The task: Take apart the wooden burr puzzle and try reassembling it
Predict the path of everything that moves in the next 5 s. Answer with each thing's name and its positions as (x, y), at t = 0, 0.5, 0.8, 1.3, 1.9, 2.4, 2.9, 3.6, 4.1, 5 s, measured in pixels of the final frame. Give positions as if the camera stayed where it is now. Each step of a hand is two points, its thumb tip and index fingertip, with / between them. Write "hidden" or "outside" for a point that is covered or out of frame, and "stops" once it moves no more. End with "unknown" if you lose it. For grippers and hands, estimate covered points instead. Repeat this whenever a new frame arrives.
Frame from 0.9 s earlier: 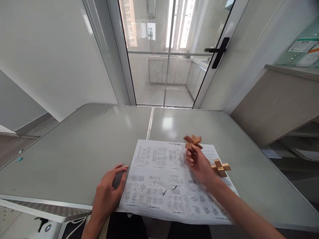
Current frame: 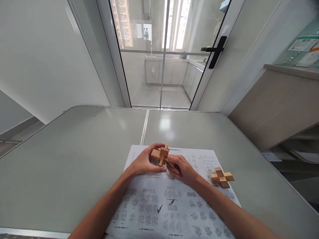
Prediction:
flat slotted wooden puzzle piece: (160, 156) (163, 157) (164, 157) (162, 155) (162, 155) (164, 155) (171, 147) (164, 155) (163, 158) (161, 157)
narrow notched wooden puzzle piece: (162, 159) (164, 160) (165, 160) (166, 159) (166, 160) (167, 162) (166, 162) (156, 145) (156, 147) (166, 158)
flat slotted wooden puzzle piece: (164, 153) (165, 154) (166, 153) (166, 153) (166, 153) (167, 151) (164, 154) (154, 142) (157, 144) (169, 151)
left hand: (165, 171)/(166, 147) (167, 176)/(167, 148) (169, 173)/(167, 148) (171, 171)/(165, 145) (172, 171)/(165, 146) (172, 172)/(167, 148) (173, 173)/(166, 147) (162, 147)/(154, 138) (159, 147)/(158, 141) (171, 165)/(165, 147)
right hand: (167, 156)/(175, 167) (172, 150)/(175, 169) (172, 149)/(175, 168) (170, 150)/(169, 153) (169, 150)/(169, 155) (170, 148)/(171, 154) (178, 144)/(176, 149) (170, 151)/(169, 155) (168, 156)/(166, 157) (167, 161)/(163, 148)

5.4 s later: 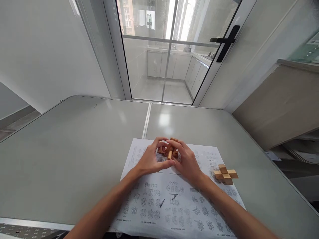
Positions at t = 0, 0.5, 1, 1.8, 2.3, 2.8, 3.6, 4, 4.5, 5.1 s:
narrow notched wooden puzzle piece: (170, 153) (171, 153) (172, 153) (172, 152) (173, 152) (167, 145) (162, 142) (160, 142) (160, 141) (172, 157)
flat slotted wooden puzzle piece: (174, 146) (174, 145) (175, 143) (183, 146) (182, 147) (189, 141) (185, 140) (184, 141) (183, 142) (179, 143)
left hand: (176, 163)/(170, 142) (176, 165)/(170, 142) (178, 162)/(173, 141) (172, 155)/(180, 146) (172, 156)/(180, 146) (166, 149)/(172, 144) (165, 143)/(166, 142) (161, 141)/(162, 138) (167, 142)/(169, 141) (177, 162)/(175, 156)
right hand: (172, 153)/(167, 142) (172, 154)/(168, 142) (173, 152)/(169, 141) (175, 151)/(174, 142) (176, 151)/(175, 141) (182, 142)/(187, 133) (185, 140)/(187, 135) (183, 141)/(186, 137) (183, 141)/(183, 134) (179, 143)/(178, 141)

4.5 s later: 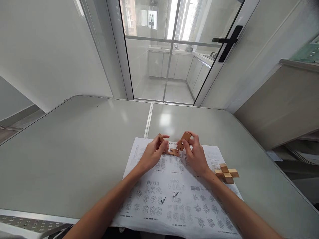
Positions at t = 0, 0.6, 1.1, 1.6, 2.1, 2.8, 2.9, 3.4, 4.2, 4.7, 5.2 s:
narrow notched wooden puzzle piece: (162, 139) (174, 155) (177, 161) stops
flat slotted wooden puzzle piece: (184, 141) (181, 142) (177, 145) (176, 147) (176, 147) (175, 147) (175, 147) (175, 146) stops
left hand: (168, 140)/(170, 140) (178, 160)/(177, 155) (180, 166)/(180, 159) (179, 168)/(179, 161) (179, 168)/(178, 160) (179, 169)/(176, 159) (179, 170)/(176, 160) (180, 170)/(177, 160) (180, 169)/(178, 160) (180, 169)/(178, 160) (181, 170)/(180, 158)
right hand: (184, 140)/(184, 133) (181, 141)/(179, 139) (177, 144)/(175, 145) (175, 146)/(174, 146) (176, 146)/(175, 146) (176, 146)/(175, 145) (176, 146)/(175, 145) (176, 146)/(175, 146) (177, 145)/(176, 146) stops

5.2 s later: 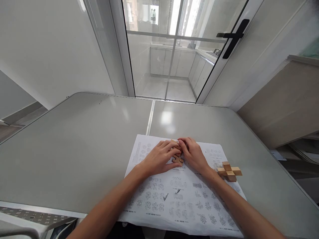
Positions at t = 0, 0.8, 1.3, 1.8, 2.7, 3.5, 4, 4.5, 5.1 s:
flat slotted wooden puzzle piece: hidden hidden hidden hidden (142, 142) (136, 145) stops
narrow notched wooden puzzle piece: (178, 160) (176, 158) (167, 151) (153, 151) hidden hidden hidden hidden hidden
flat slotted wooden puzzle piece: (175, 142) (177, 143) (178, 144) (170, 146) (168, 144) hidden hidden (138, 143) (138, 143)
chunky two-tone wooden burr puzzle: (229, 171) (229, 171) (229, 171) (229, 171) (229, 171) (229, 171) (229, 171) (227, 166) (225, 160)
left hand: (183, 167)/(182, 155) (181, 165)/(186, 153) (170, 155)/(174, 142) (156, 157)/(162, 144) (164, 145)/(164, 141) (160, 148)/(166, 146) (159, 148)/(162, 145) (159, 150)/(163, 145) (159, 151)/(162, 147)
right hand: (180, 141)/(177, 143) (180, 140)/(177, 142) (180, 140)/(178, 142) (179, 140)/(178, 143) (178, 140)/(177, 142) (178, 142)/(177, 143) (178, 143)/(176, 144) (208, 163)/(205, 154) (215, 155)/(216, 158)

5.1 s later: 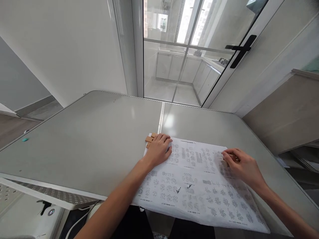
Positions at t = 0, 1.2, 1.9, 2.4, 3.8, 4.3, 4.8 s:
chunky two-tone wooden burr puzzle: (233, 157) (186, 153) (184, 151) stops
left hand: (171, 147)/(174, 143) (181, 154)/(182, 150) (179, 152)/(180, 150) (179, 153)/(179, 151) (181, 152)/(178, 149) (181, 155)/(180, 148) (188, 160)/(183, 146)
right hand: (223, 153)/(224, 157) (187, 142)/(182, 145) (187, 142)/(181, 145) (185, 143)/(181, 146) (188, 140)/(186, 145) (188, 141)/(186, 145) (187, 142)/(185, 146)

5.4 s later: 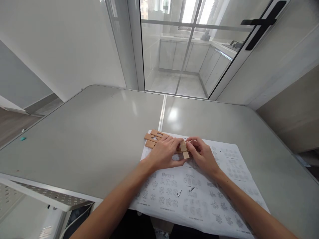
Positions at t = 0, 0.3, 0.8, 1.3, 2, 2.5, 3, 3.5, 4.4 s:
chunky two-tone wooden burr puzzle: (184, 149) (184, 150) (182, 148) (183, 144) (181, 143) (180, 143) (180, 144) (179, 145) (183, 146)
left hand: (186, 158)/(185, 146) (186, 158)/(185, 145) (185, 157)/(186, 142) (185, 152)/(187, 140) (186, 154)/(182, 135) (186, 154)/(178, 137) (186, 154)/(181, 137) (188, 157)/(183, 139) (183, 144)/(182, 140)
right hand: (187, 142)/(186, 144) (187, 143)/(186, 144) (187, 143)/(186, 143) (190, 141)/(187, 142) (189, 142)/(183, 141) (184, 147)/(182, 144) (185, 149)/(185, 149) (185, 151)/(185, 141) (180, 153)/(180, 144)

